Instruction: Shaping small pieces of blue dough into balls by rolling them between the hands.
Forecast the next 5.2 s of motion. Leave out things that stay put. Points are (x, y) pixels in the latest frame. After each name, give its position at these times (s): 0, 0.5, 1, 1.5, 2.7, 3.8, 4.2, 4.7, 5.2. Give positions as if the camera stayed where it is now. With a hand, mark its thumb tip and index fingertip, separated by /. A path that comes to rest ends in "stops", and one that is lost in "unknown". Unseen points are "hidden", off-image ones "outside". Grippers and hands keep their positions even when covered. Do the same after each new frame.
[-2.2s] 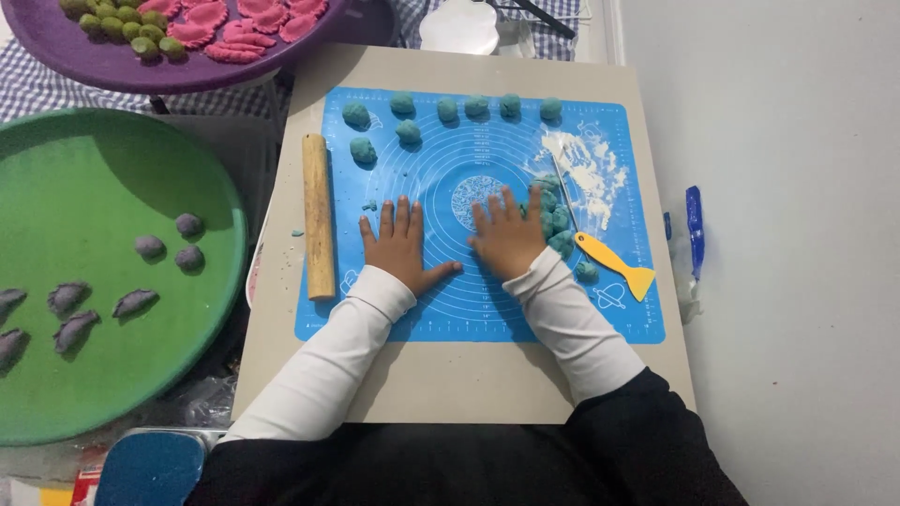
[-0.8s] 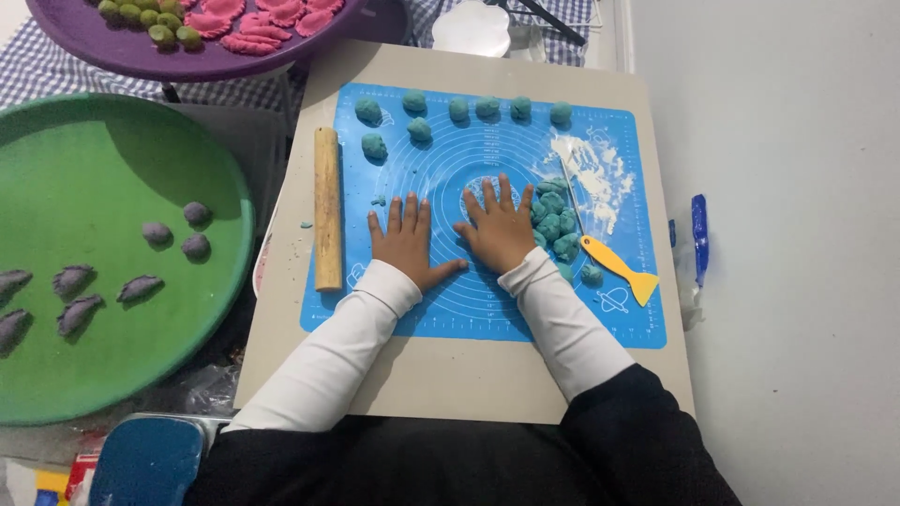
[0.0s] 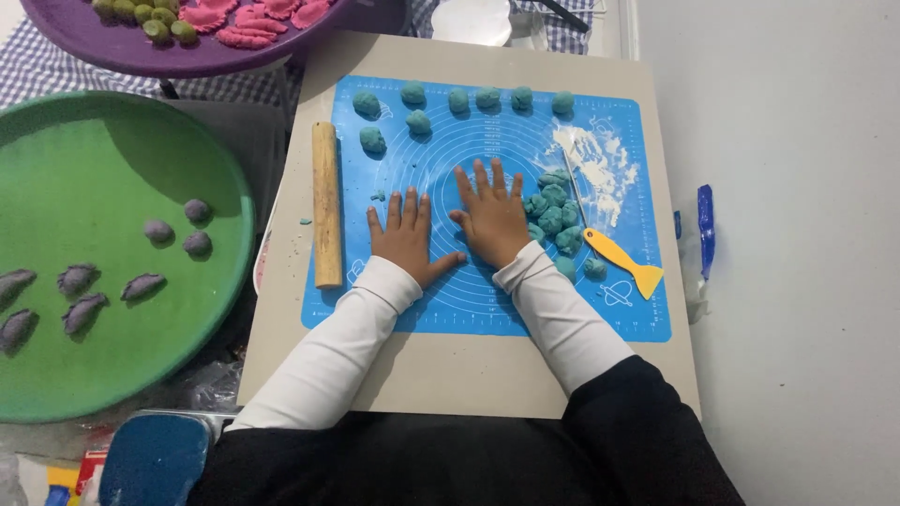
right hand: (450, 209)/(458, 171) (483, 258)/(458, 225) (455, 226)/(443, 198) (480, 239)/(482, 223) (450, 229)/(440, 220) (453, 203)/(464, 207) (453, 245)/(450, 233) (453, 207)/(453, 207) (453, 210)/(452, 209)

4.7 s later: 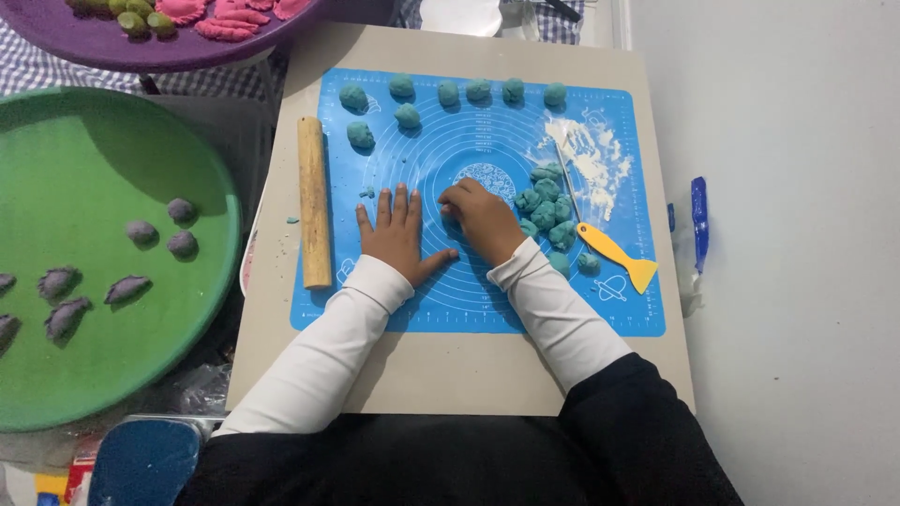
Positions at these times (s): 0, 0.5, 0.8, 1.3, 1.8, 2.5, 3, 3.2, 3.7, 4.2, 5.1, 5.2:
left hand: (456, 254)/(415, 195) (455, 254)/(415, 195) (456, 254)/(415, 195) (456, 253)/(415, 195) (455, 254)/(415, 195) (455, 253)/(415, 196) (456, 254)/(415, 196) (456, 252)/(415, 195) (453, 253)/(416, 196) (435, 242)/(422, 199) (433, 232)/(431, 194) (432, 229)/(430, 195)
right hand: (442, 204)/(443, 204) (442, 207)/(442, 206) (441, 206)/(441, 205) (438, 209)/(438, 205) (433, 213)/(433, 200) (435, 213)/(433, 196) (436, 214)/(435, 193) (436, 212)/(434, 193) (445, 216)/(437, 205) (426, 219)/(422, 204) (430, 214)/(430, 192) (431, 212)/(431, 191)

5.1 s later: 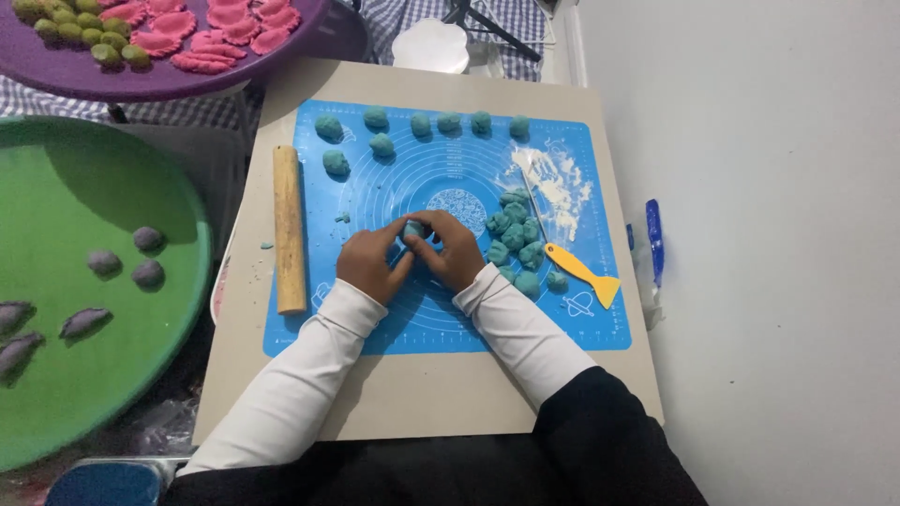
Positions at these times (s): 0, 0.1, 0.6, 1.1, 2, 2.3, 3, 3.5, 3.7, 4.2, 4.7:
blue dough ball: (415, 231) (417, 231) (414, 221) (431, 151) (431, 158) stops
blue dough piece: (498, 222) (498, 222) (498, 222) (496, 222) (492, 223) (482, 216) (432, 256) (425, 253) (425, 255) (426, 243) (422, 244)
left hand: (408, 254)/(406, 217) (408, 252)/(406, 218) (407, 254)/(399, 213) (414, 255)/(404, 219) (419, 259)/(408, 226) (420, 258)/(409, 226) (415, 261)/(410, 226) (415, 264)/(410, 228) (414, 265)/(410, 221) (410, 262)/(421, 224) (433, 262)/(428, 220)
right hand: (405, 236)/(405, 215) (407, 234)/(406, 214) (407, 223)/(407, 206) (422, 155)/(423, 141) (478, 234)/(491, 209) (466, 230)/(481, 205) (419, 265)/(420, 244) (423, 257)/(419, 245) (424, 259)/(423, 245) (426, 254)/(424, 242) (423, 259)/(424, 250)

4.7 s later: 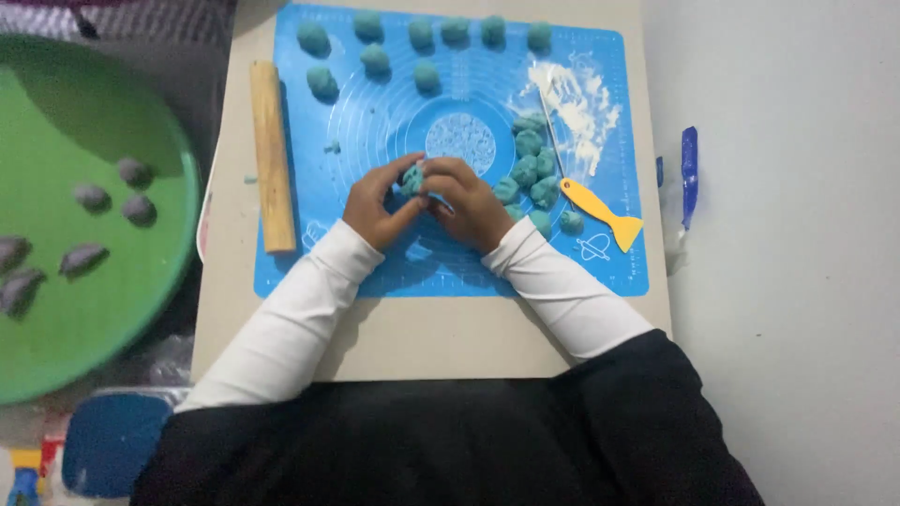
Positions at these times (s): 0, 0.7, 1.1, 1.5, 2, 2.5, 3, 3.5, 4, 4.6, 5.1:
left hand: (429, 202)/(422, 154) (435, 202)/(428, 156) (436, 206)/(428, 158) (437, 201)/(430, 158) (433, 201)/(431, 158) (434, 204)/(432, 167) (436, 204)/(432, 167) (423, 192)/(412, 151) (428, 188)/(419, 167) (417, 181)/(426, 165) (400, 170)/(416, 154)
right hand: (417, 198)/(418, 188) (418, 201)/(424, 193) (412, 204)/(422, 193) (419, 199)/(419, 186) (421, 197)/(412, 188) (417, 203)/(419, 191) (417, 205)/(422, 197) (416, 193)/(416, 186) (416, 184)/(409, 162) (423, 170)/(409, 165) (412, 199)/(397, 153)

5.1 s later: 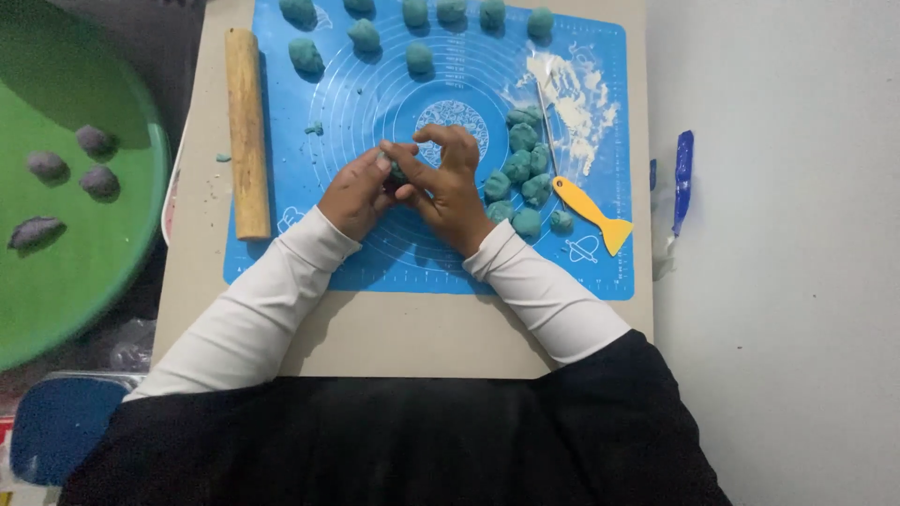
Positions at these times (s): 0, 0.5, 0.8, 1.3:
left hand: (387, 159)/(406, 142) (386, 181)/(402, 151) (396, 177)/(402, 140) (388, 169)/(405, 146)

